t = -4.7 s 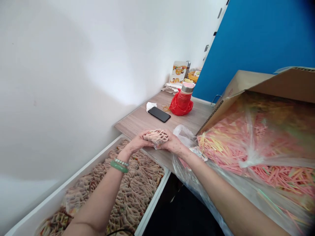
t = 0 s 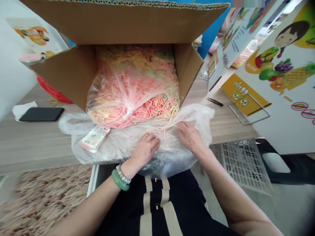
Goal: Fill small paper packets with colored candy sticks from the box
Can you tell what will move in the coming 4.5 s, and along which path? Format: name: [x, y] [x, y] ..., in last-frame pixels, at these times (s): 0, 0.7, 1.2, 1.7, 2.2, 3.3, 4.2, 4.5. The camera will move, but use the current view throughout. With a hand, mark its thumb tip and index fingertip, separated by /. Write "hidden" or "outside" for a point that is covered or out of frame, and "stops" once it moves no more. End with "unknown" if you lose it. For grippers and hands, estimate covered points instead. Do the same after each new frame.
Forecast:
small bunch of colored candy sticks: [156, 129] [155, 132] [154, 134] [159, 136] [164, 127] [165, 132] [154, 126] [152, 126]
left hand: [159, 144]/[160, 143] [158, 143]/[158, 146] [157, 145]/[158, 147] [157, 145]/[158, 147] [159, 140]/[162, 138] [161, 141]/[161, 130] [162, 142]/[159, 139] [161, 142]/[159, 141]
right hand: [178, 130]/[174, 129] [165, 126]/[164, 129] [159, 135]/[156, 136] [167, 133]/[161, 132] [173, 125]/[166, 125] [171, 132]/[169, 132] [158, 127]/[158, 126] [158, 129]/[158, 128]

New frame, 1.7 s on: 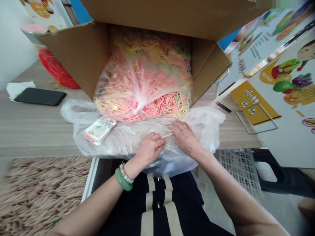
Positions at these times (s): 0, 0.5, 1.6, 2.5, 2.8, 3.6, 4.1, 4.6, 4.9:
small bunch of colored candy sticks: [167, 135] [172, 126] [172, 132] [162, 124] [160, 123] [160, 126] [162, 126] [170, 125] [164, 125]
left hand: [164, 144]/[165, 146] [166, 139]/[168, 137] [168, 140]/[168, 129] [169, 142]/[166, 138] [168, 141]/[165, 140] [166, 140]/[164, 141] stops
right hand: [175, 133]/[169, 131] [182, 125]/[175, 125] [179, 133]/[176, 132] [166, 125]/[165, 125] [166, 128]/[165, 126] [164, 129]/[163, 130] [164, 128]/[163, 128] [171, 127]/[169, 127] [168, 129]/[167, 128]

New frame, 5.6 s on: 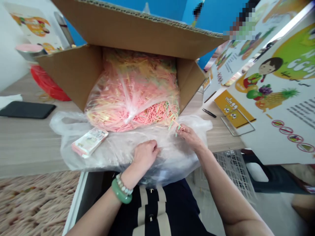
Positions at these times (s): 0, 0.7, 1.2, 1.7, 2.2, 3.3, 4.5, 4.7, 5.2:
small bunch of colored candy sticks: [178, 128] [175, 130] [170, 126] [184, 125] [174, 123] [179, 127] [171, 129] [178, 125] [176, 124]
left hand: [158, 147]/[156, 150] [163, 130]/[166, 130] [165, 132]/[166, 124] [171, 144]/[174, 138] [170, 145]/[174, 139] [171, 144]/[174, 139] [171, 144]/[174, 138] [171, 143]/[174, 138] [169, 145]/[172, 140]
right hand: [177, 130]/[180, 134] [177, 133]/[175, 135] [172, 128]/[172, 131] [182, 124]/[180, 127] [176, 127]/[172, 126] [175, 126]/[178, 126] [174, 128]/[172, 127] [178, 125]/[176, 127] [175, 123]/[171, 124]

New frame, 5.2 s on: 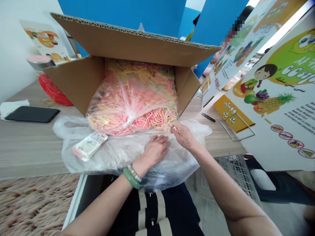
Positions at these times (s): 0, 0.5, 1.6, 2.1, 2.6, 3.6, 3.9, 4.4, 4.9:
small printed paper packet: hidden hidden hidden hidden hidden [90, 146] [95, 143] [92, 146] [130, 146]
small bunch of colored candy sticks: [174, 128] hidden [163, 133] [174, 129] [173, 131] [159, 139] [155, 141] [151, 146] [150, 143]
left hand: [167, 149]/[170, 144] [160, 148]/[161, 140] [157, 144]/[157, 137] [154, 143]/[156, 135] [161, 139]/[161, 127] [156, 145]/[160, 138] [101, 142]/[101, 137] [87, 141]/[83, 145] [134, 142]/[132, 141]

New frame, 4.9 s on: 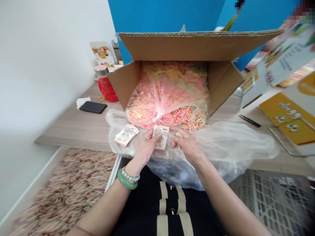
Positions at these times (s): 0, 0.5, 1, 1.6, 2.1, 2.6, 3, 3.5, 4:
small printed paper packet: [160, 137] [168, 143] [170, 148] [170, 150] [171, 146] [168, 137] [167, 135] [115, 140] [101, 131]
small bunch of colored candy sticks: [178, 138] [184, 142] [193, 131] [179, 136] [175, 136] [169, 133] hidden hidden hidden
left hand: [163, 135]/[161, 134] [172, 140]/[166, 143] [173, 145]/[166, 148] [177, 146]/[169, 148] [178, 143]/[171, 147] [171, 133]/[170, 133] [170, 137]/[170, 133] [118, 132]/[117, 132] [127, 123]/[129, 119]
right hand: [174, 136]/[171, 133] [177, 138]/[177, 138] [191, 121]/[192, 125] [182, 125]/[183, 130] [173, 129]/[174, 134] [171, 137]/[167, 127] [173, 138]/[175, 143] [157, 152]/[155, 155] [227, 136]/[218, 129]

